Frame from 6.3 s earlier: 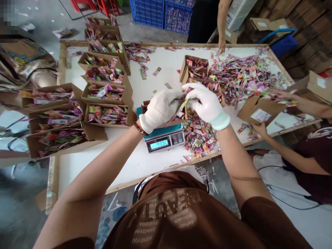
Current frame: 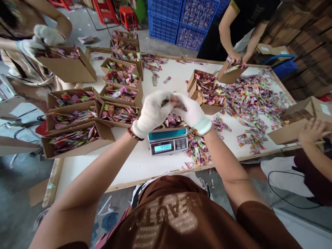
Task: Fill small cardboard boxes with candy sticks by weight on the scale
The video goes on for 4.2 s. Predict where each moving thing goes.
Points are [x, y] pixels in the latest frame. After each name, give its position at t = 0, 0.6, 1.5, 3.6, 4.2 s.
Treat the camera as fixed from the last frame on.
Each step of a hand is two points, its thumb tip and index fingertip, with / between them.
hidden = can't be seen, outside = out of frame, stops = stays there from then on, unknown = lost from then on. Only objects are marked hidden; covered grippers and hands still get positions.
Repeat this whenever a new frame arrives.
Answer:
small cardboard box of candy sticks: [167, 120] [167, 120] [167, 120] [78, 148] [79, 152]
small cardboard box of candy sticks: [212, 102] [212, 102] hidden hidden [169, 122]
small bunch of candy sticks: [171, 102] [176, 114] [190, 117] hidden hidden
left hand: [172, 103]/[173, 103] [164, 118]/[169, 118] [198, 103]/[200, 107] [82, 158]/[82, 161] [142, 139]/[140, 135]
right hand: [172, 108]/[169, 99] [196, 118]/[187, 114] [194, 114]/[193, 117] unknown

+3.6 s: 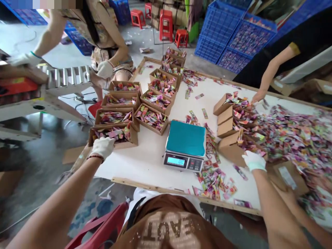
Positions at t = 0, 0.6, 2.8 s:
small cardboard box of candy sticks: [113, 136] [115, 142] [118, 143]
left hand: [112, 145]/[112, 146] [164, 148]/[162, 142] [138, 146]/[131, 133]

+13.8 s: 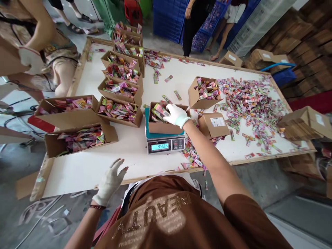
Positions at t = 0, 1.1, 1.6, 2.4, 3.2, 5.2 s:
small cardboard box of candy sticks: [168, 118] [168, 118] [168, 118] [168, 118] [168, 118] [84, 137]
small cardboard box with white label: [214, 126] [214, 126] [214, 126] [214, 126] [214, 126] [169, 119]
handful of candy sticks: hidden [168, 112] [177, 114] [159, 115] [211, 136] hidden
left hand: [127, 167]/[124, 162] [102, 143]/[106, 145] [118, 162]/[118, 162] [147, 121]/[148, 117] [148, 114]/[149, 109] [90, 148]/[85, 140]
right hand: [163, 117]/[167, 110] [164, 117]/[166, 108] [180, 116]/[179, 115] [157, 121]/[161, 118] [207, 140]/[206, 140] [177, 127]/[174, 122]

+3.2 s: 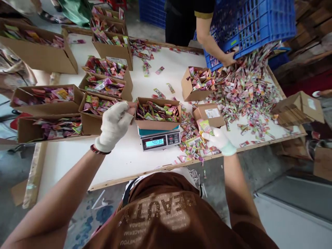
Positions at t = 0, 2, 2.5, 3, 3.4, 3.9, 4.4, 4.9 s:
small cardboard box of candy sticks: [158, 113] [69, 140] [69, 138] [69, 138] [69, 138] [63, 130] [54, 120] [54, 120]
small cardboard box with white label: [209, 116] [159, 114] stops
few green and pink candy sticks: hidden hidden hidden [199, 130] [189, 100] [202, 112] [199, 104] [186, 98]
left hand: [134, 110]/[135, 105] [78, 151]/[71, 143] [112, 175]/[109, 170] [116, 166]/[114, 160] [121, 166]/[117, 161] unknown
right hand: [200, 134]/[200, 133] [169, 122]/[166, 117] unknown

